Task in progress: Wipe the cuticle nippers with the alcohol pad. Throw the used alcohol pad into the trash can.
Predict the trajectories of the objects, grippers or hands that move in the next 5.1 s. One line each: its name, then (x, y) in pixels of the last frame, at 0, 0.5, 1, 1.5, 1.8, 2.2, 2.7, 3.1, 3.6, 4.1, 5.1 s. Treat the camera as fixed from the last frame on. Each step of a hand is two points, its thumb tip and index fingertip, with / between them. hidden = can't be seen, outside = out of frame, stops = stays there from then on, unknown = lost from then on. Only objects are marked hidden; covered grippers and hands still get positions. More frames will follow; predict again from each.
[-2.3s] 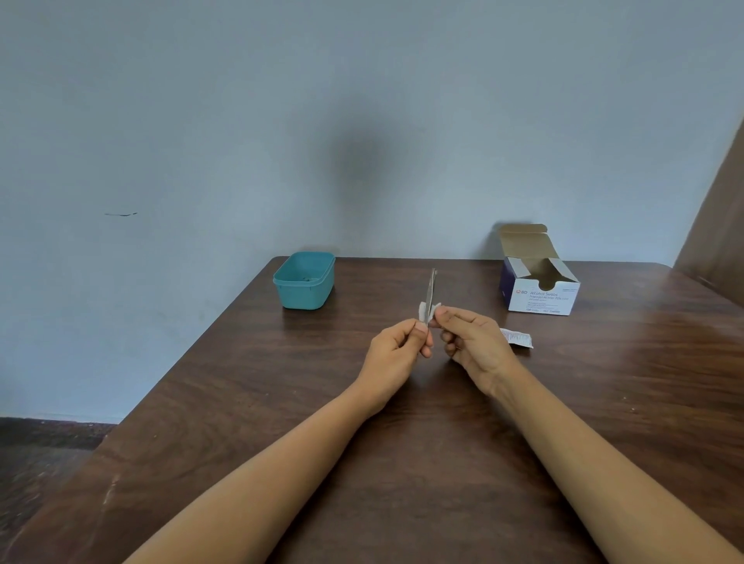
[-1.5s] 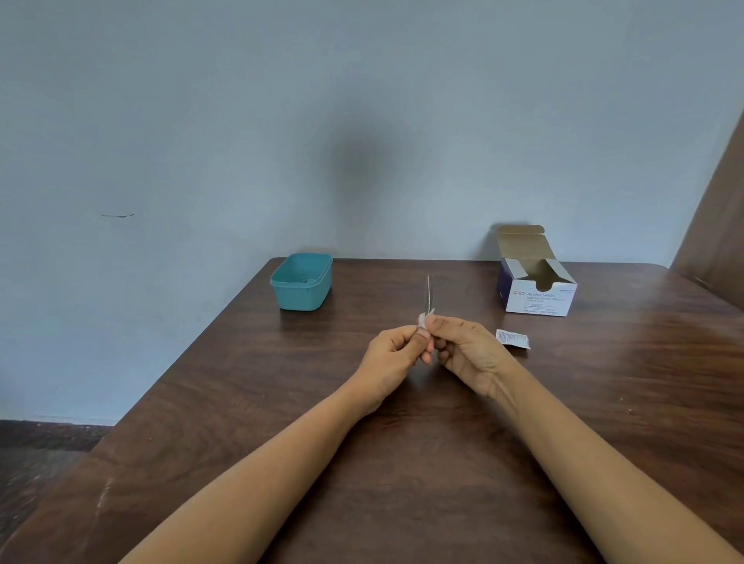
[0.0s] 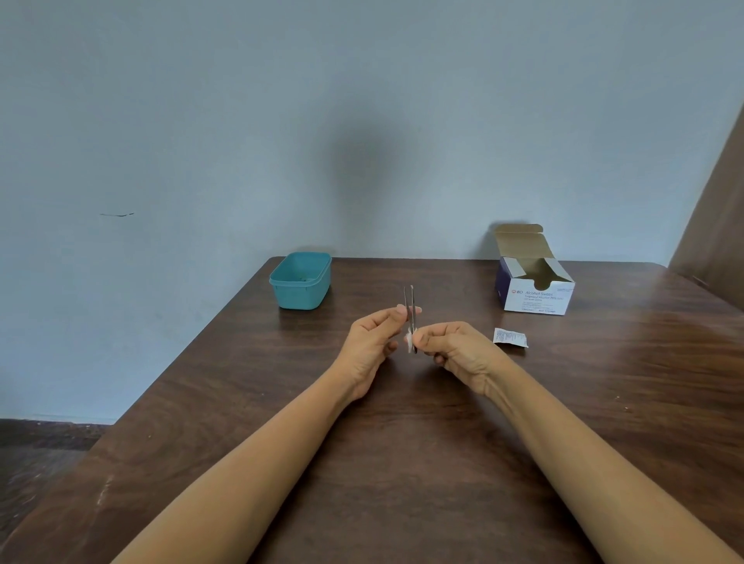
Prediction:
slim metal cuticle tool: (410, 317) (403, 321) (394, 315) (397, 317) (409, 317) (405, 310) (344, 270) (290, 238) (317, 280) (318, 282) hidden
small white alcohol pad: (410, 341) (406, 347) (401, 340) (399, 337) (405, 341) (411, 316) (401, 312) (357, 287) (352, 293) (348, 295) (412, 290)
left hand: (409, 306)/(422, 309) (406, 313)/(416, 312) (397, 308)/(397, 307) (402, 310)/(404, 311) (408, 307)/(420, 313) (405, 302)/(415, 305) (341, 258)/(344, 262) (292, 221)/(289, 228) (300, 257)/(286, 252) (296, 271)/(288, 262) (398, 242)/(388, 253)
right hand: (409, 342)/(404, 341) (403, 351)/(401, 355) (397, 340)/(402, 341) (396, 337)/(399, 340) (403, 345)/(401, 345) (410, 318)/(411, 322) (400, 309)/(404, 314) (357, 282)/(360, 286) (355, 288)/(355, 292) (352, 289)/(352, 293) (410, 292)/(414, 292)

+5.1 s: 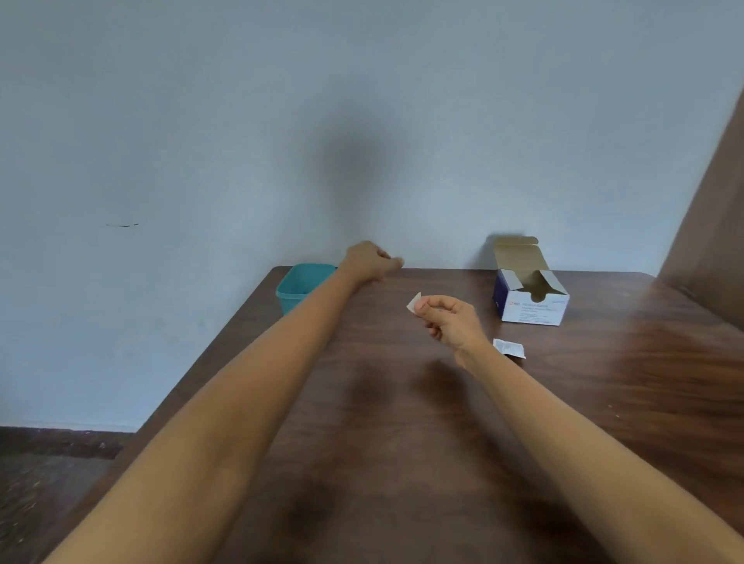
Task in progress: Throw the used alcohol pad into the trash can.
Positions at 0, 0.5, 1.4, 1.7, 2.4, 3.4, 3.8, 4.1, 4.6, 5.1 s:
small white alcohol pad: (415, 303) (488, 327) (522, 318) (514, 320) hidden hidden hidden hidden hidden hidden
printed alcohol pad wrapper: (509, 348) (509, 348) (500, 325) (505, 323) (509, 324) (502, 329) (504, 333) (501, 330) (505, 335) (509, 342)
left hand: (401, 258)/(390, 267) (463, 309)/(463, 321) (499, 330)/(492, 326) (511, 330)/(512, 318) (500, 319)/(500, 322) (495, 316)/(501, 328) (502, 310)/(502, 322) (495, 321)/(500, 325) (496, 322)/(500, 324) (501, 332)/(508, 331)
right hand: (413, 305)/(417, 305) (484, 334)/(491, 324) (522, 322)/(528, 319) (520, 321)/(521, 319) (506, 328)/(524, 323) (515, 334)/(507, 324) (514, 335)/(506, 327) (506, 326)/(505, 329) (507, 339)/(511, 332) (509, 348)/(514, 342)

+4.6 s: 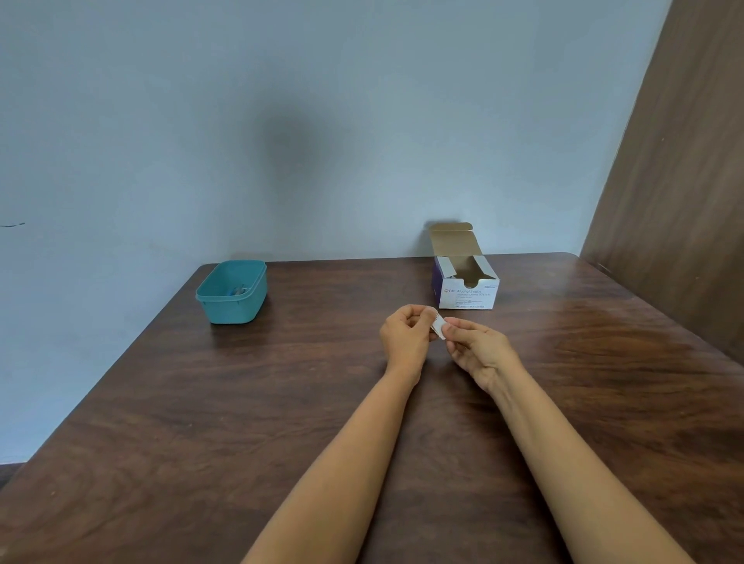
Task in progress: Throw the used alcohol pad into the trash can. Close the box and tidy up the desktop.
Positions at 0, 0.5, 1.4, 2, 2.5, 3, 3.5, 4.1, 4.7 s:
printed alcohol pad wrapper: (438, 326) (441, 332) (608, 454) outside outside hidden hidden hidden hidden
left hand: (430, 312)/(434, 315) (435, 323)/(441, 321) (589, 430)/(604, 434) outside outside outside outside (616, 420)/(646, 443) (449, 312)/(466, 321)
right hand: (441, 330)/(445, 322) (443, 338)/(447, 332) (620, 474)/(627, 460) outside outside outside outside (713, 418)/(696, 450) (530, 298)/(522, 320)

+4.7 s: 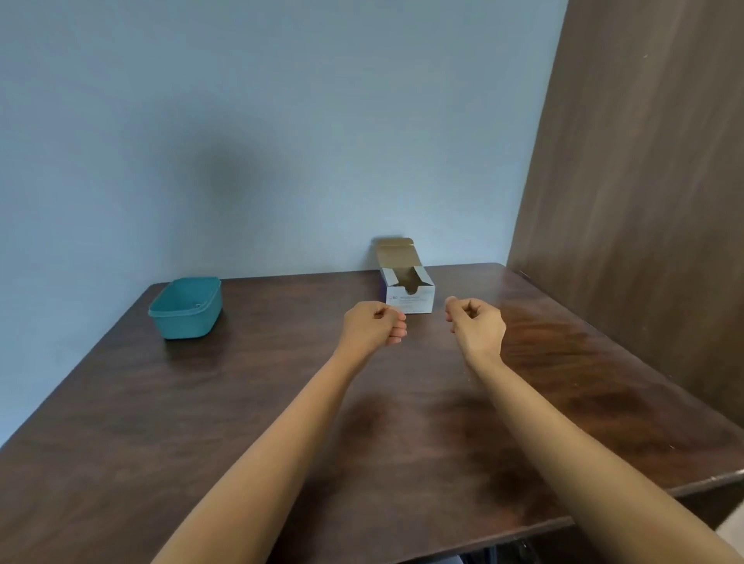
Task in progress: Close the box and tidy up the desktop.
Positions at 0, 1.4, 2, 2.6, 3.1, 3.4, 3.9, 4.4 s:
teal plastic container: (186, 308) (186, 308) (186, 308) (186, 308) (186, 308) (186, 308) (192, 300) (256, 293)
left hand: (388, 312)/(403, 320) (388, 292)/(383, 285) (384, 291)/(384, 292) (385, 295)/(385, 294) (379, 293)/(375, 286) (295, 282)/(266, 264) (220, 306)/(162, 298) (285, 300)/(225, 291)
right hand: (453, 297)/(448, 316) (430, 261)/(421, 265) (447, 240)/(425, 255) (408, 293)/(401, 278) (404, 304)/(403, 274) (394, 309)/(407, 268) (385, 310)/(400, 278) (372, 306)/(385, 277)

